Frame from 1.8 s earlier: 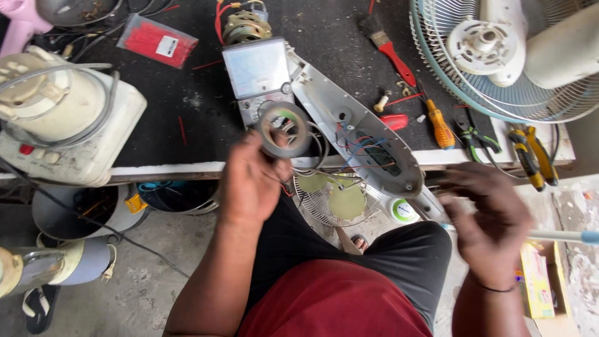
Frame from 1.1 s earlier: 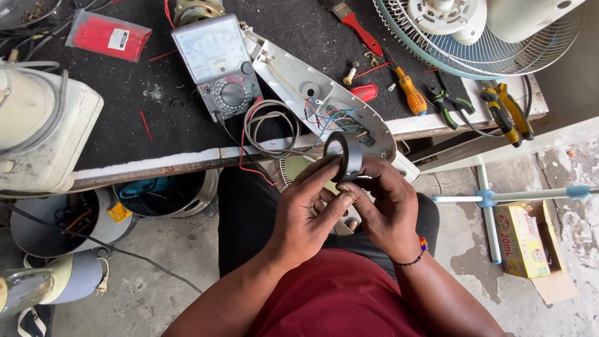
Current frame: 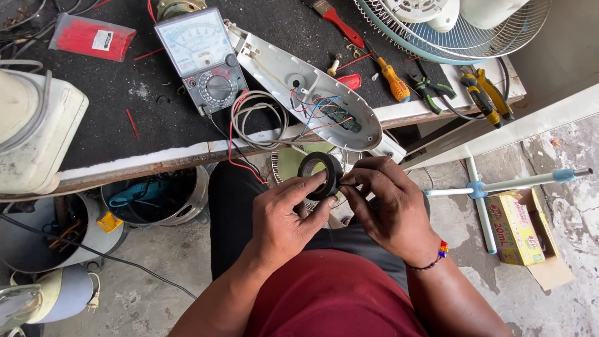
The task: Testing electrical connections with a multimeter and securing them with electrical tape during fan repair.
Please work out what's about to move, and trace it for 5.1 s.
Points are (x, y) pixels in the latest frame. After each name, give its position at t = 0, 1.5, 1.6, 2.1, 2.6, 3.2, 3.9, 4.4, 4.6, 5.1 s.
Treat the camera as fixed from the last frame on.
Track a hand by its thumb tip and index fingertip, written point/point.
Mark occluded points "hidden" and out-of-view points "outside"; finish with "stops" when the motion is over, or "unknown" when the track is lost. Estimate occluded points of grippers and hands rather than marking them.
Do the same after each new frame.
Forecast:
black electrical tape roll: (320, 176) (325, 199) (320, 183) (313, 175) (312, 175) (301, 168) (305, 159) (305, 155) stops
left hand: (330, 198)/(326, 174) (304, 188)/(312, 171) (309, 188)/(293, 172) (330, 196)/(321, 187) (330, 188)/(318, 184) (322, 177)/(310, 179) (323, 179)/(320, 163) (321, 177)/(317, 160) stops
right hand: (345, 183)/(346, 180) (333, 189)/(328, 186) (339, 173)/(337, 171) (340, 164)/(337, 166) (346, 163)/(340, 159) (342, 171)/(346, 151) (333, 171)/(333, 154) (335, 170)/(332, 163) (338, 173)/(335, 168) (337, 173)/(340, 160)

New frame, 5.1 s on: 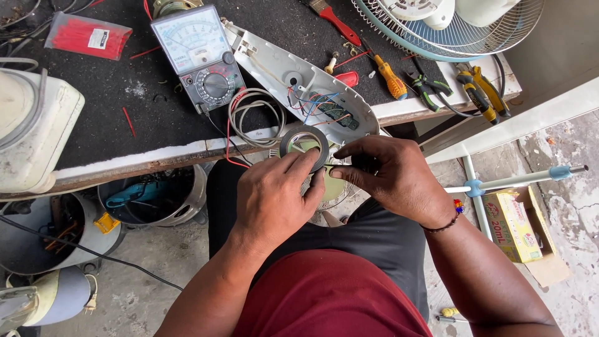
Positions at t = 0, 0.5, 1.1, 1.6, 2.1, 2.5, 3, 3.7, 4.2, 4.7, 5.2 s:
black electrical tape roll: (304, 148) (301, 147) (307, 175) (309, 215) (214, 175) (170, 96) (170, 102) stops
strip of black electrical tape: (339, 166) (336, 164) (328, 194) (320, 234) (367, 158) (403, 97) (369, 90) (325, 81) (343, 61) (338, 76) (326, 86)
thin blue spliced fan wire: (316, 99) (316, 99) (316, 99) (316, 99) (316, 99) (316, 99) (316, 99) (313, 93) (308, 91) (309, 88) (308, 93)
left hand: (319, 170)/(316, 153) (316, 172)/(314, 154) (315, 197)/(318, 186) (317, 225)/(315, 216) (193, 175)/(203, 169) (177, 119)/(174, 109) (171, 128)/(170, 113) (313, 91)/(323, 82) (306, 88)/(313, 85) (307, 91)/(312, 83) (304, 94)/(307, 86)
right hand: (335, 169)/(338, 156) (335, 165)/(331, 157) (330, 198)/(327, 196) (325, 237)/(335, 248) (534, 205)/(559, 234) (382, 133)/(392, 92) (346, 96)/(313, 69) (328, 94)/(309, 57) (337, 84)/(337, 62) (337, 90)/(332, 70) (330, 84)/(323, 77)

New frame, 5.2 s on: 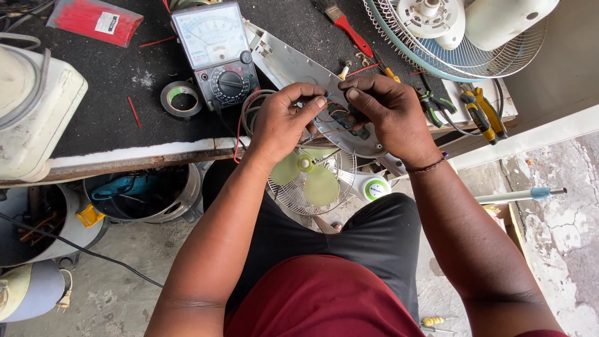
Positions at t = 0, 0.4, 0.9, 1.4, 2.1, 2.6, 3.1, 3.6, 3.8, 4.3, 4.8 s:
strip of black electrical tape: (345, 95) (336, 97) (341, 106) (337, 113) (334, 102) (328, 97) (329, 100) (330, 99) (327, 101) stops
left hand: (321, 101)/(324, 94) (322, 106)/(325, 96) (326, 113)/(324, 84) (326, 113)/(325, 102) (332, 115)/(327, 94) (320, 104)/(320, 86) (321, 103)/(325, 92) (321, 103)/(325, 94) (316, 99)/(321, 91) (322, 103)/(325, 98) (319, 105)/(324, 98)
right hand: (350, 94)/(343, 87) (343, 90)/(340, 85) (344, 94)/(345, 83) (335, 102)/(333, 96) (348, 97)/(347, 93) (334, 100)/(334, 97) (335, 100)/(336, 98) (335, 103)/(335, 101) (339, 106)/(338, 103) (332, 95)/(335, 90) (357, 94)/(347, 83)

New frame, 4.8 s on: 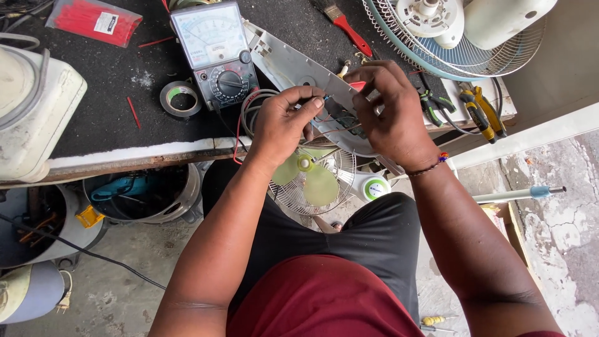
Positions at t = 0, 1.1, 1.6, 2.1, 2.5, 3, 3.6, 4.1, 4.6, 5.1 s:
strip of black electrical tape: (326, 98) (332, 100) (331, 92) (331, 89) (334, 104) (338, 109) (323, 100) (329, 102) (333, 97) (326, 96)
left hand: (319, 104)/(324, 97) (324, 107)/(328, 100) (331, 107)/(331, 103) (330, 105)/(328, 102) (331, 112)/(329, 105) (330, 110)/(336, 105) (322, 108)/(326, 107) (328, 110)/(330, 105) (334, 113)/(330, 112) (327, 109)/(324, 104)
right hand: (358, 93)/(348, 82) (335, 95)/(336, 95) (343, 93)/(346, 80) (337, 99)/(330, 99) (338, 101)/(339, 100) (341, 107)/(349, 102) (348, 98)/(333, 102) (340, 102)/(337, 101) (336, 103)/(351, 79) (349, 100)/(346, 98)

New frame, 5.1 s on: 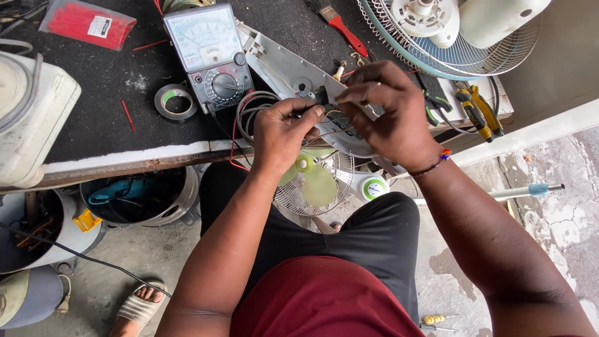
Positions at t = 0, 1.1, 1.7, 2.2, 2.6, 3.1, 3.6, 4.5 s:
strip of black electrical tape: (320, 96) (326, 110) (321, 102) (326, 108) (328, 104) (322, 101) (323, 101) (327, 112)
right hand: (343, 101)/(339, 99) (336, 113)/(336, 102) (332, 110)/(325, 101) (327, 110)/(331, 108) (332, 108)/(340, 109) (337, 104)/(335, 98) (334, 104)/(332, 107) (337, 113)/(340, 105)

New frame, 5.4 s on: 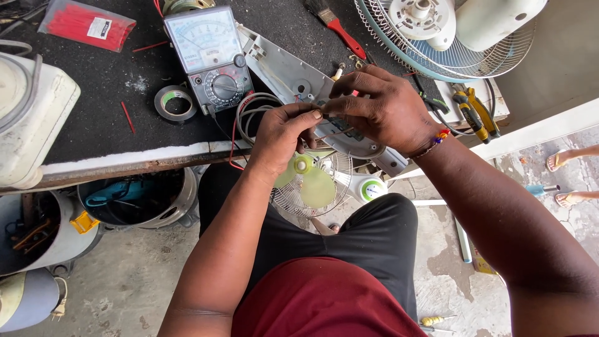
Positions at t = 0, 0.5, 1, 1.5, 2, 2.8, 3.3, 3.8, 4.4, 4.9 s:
right hand: (330, 107)/(323, 110) (331, 103)/(333, 99) (329, 106)/(332, 105) (332, 104)/(330, 96) (329, 104)/(331, 103) (346, 108)/(336, 89) (328, 104)/(319, 100) (324, 102)/(326, 97) (329, 101)/(329, 97) (329, 102)/(330, 93)

